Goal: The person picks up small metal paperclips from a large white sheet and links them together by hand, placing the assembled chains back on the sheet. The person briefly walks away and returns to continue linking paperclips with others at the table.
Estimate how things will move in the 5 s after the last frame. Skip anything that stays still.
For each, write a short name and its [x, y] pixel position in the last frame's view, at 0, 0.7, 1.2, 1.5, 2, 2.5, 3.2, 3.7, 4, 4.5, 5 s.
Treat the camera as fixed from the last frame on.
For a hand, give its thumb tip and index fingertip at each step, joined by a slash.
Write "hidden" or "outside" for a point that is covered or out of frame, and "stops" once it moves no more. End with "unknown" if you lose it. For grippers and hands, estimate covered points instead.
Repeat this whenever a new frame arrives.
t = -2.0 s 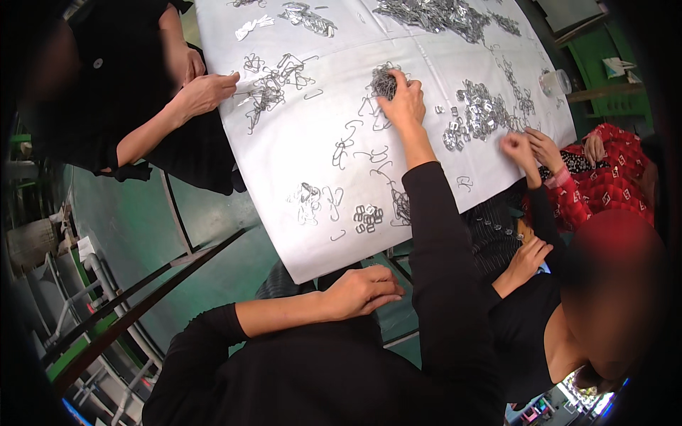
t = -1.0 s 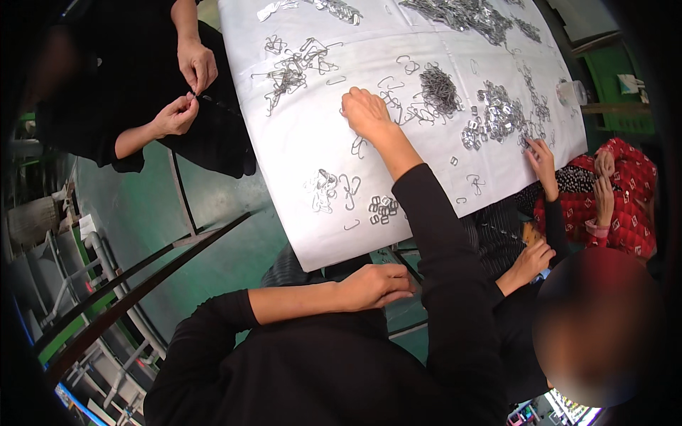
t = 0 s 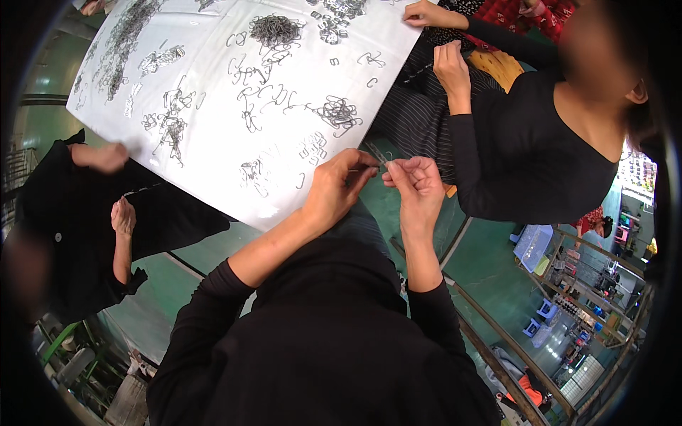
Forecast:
linked metal clip chain: [375, 155] [381, 154] [375, 152] [369, 163] [378, 171] [372, 173] [369, 180] [374, 163] [382, 154] [373, 155] [371, 163]
small flat metal link: hidden [331, 41] [333, 61] [371, 138] [379, 164] hidden hidden hidden hidden hidden hidden
C-shaped wire clip: hidden hidden hidden hidden hidden hidden [288, 93] [383, 168] [389, 158] hidden hidden
left hand: [370, 170]/[370, 162] [333, 47]/[331, 39] [324, 62]/[320, 56] [361, 139]/[360, 135] [373, 160]/[374, 158] [371, 182]/[365, 174] [367, 187]/[362, 182] [366, 172]/[366, 166] [369, 162]/[369, 153] [308, 51]/[303, 48] [369, 153]/[374, 146]
right hand: [393, 164]/[404, 163] [399, 168]/[414, 173] [389, 163]/[404, 169] [383, 168]/[396, 173] [380, 174]/[394, 182] [360, 115]/[361, 110] [291, 95]/[293, 91] [392, 172]/[410, 163] [396, 163]/[416, 161] [393, 167]/[412, 169] [379, 171]/[395, 172]

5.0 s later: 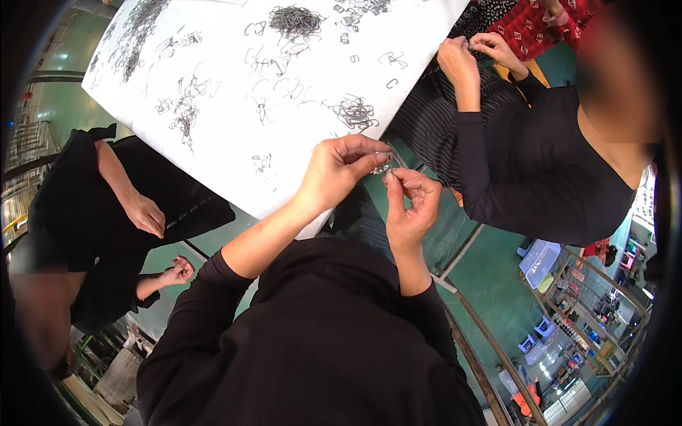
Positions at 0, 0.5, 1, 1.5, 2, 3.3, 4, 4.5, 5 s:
linked metal clip chain: [382, 169] [385, 173] [375, 178] [378, 175] [388, 168] [393, 163] [394, 165] [395, 166] [362, 172]
C-shaped wire clip: hidden hidden hidden [370, 126] [394, 172] hidden hidden hidden hidden
left hand: [381, 159]/[386, 152] [376, 180]/[379, 173] [373, 192]/[379, 178] [371, 178]/[377, 170] [381, 174]/[380, 165] [399, 143]/[406, 140] [387, 173]/[398, 152] [391, 186]/[389, 173] [400, 202]/[401, 191]
right hand: [389, 178]/[405, 181] [404, 162]/[413, 155] [283, 82]/[283, 75] [379, 120]/[371, 111] [401, 173]/[397, 171] [401, 168]/[407, 162] [395, 173]/[400, 173] [410, 123]/[409, 117] [290, 71]/[289, 68]

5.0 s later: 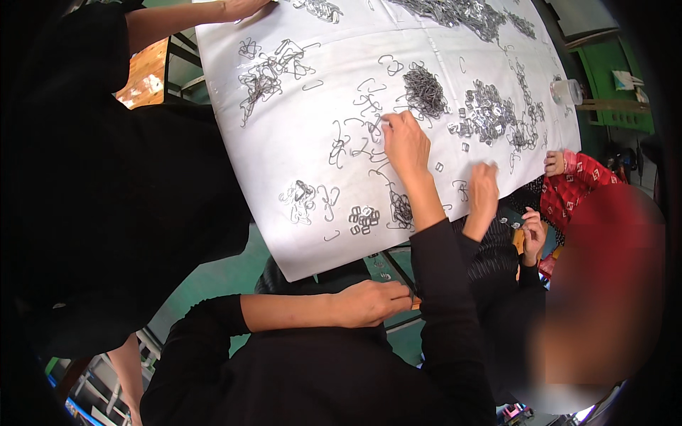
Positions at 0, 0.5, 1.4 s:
linked metal clip chain: [384, 272] [386, 264] [419, 247]
C-shaped wire clip: [382, 119] [395, 107] [425, 106]
left hand: [396, 313]/[403, 307] [413, 307]/[417, 301] [434, 288]/[440, 284]
right hand: [385, 128]/[386, 123] [394, 115]/[398, 113] [429, 106]/[430, 107]

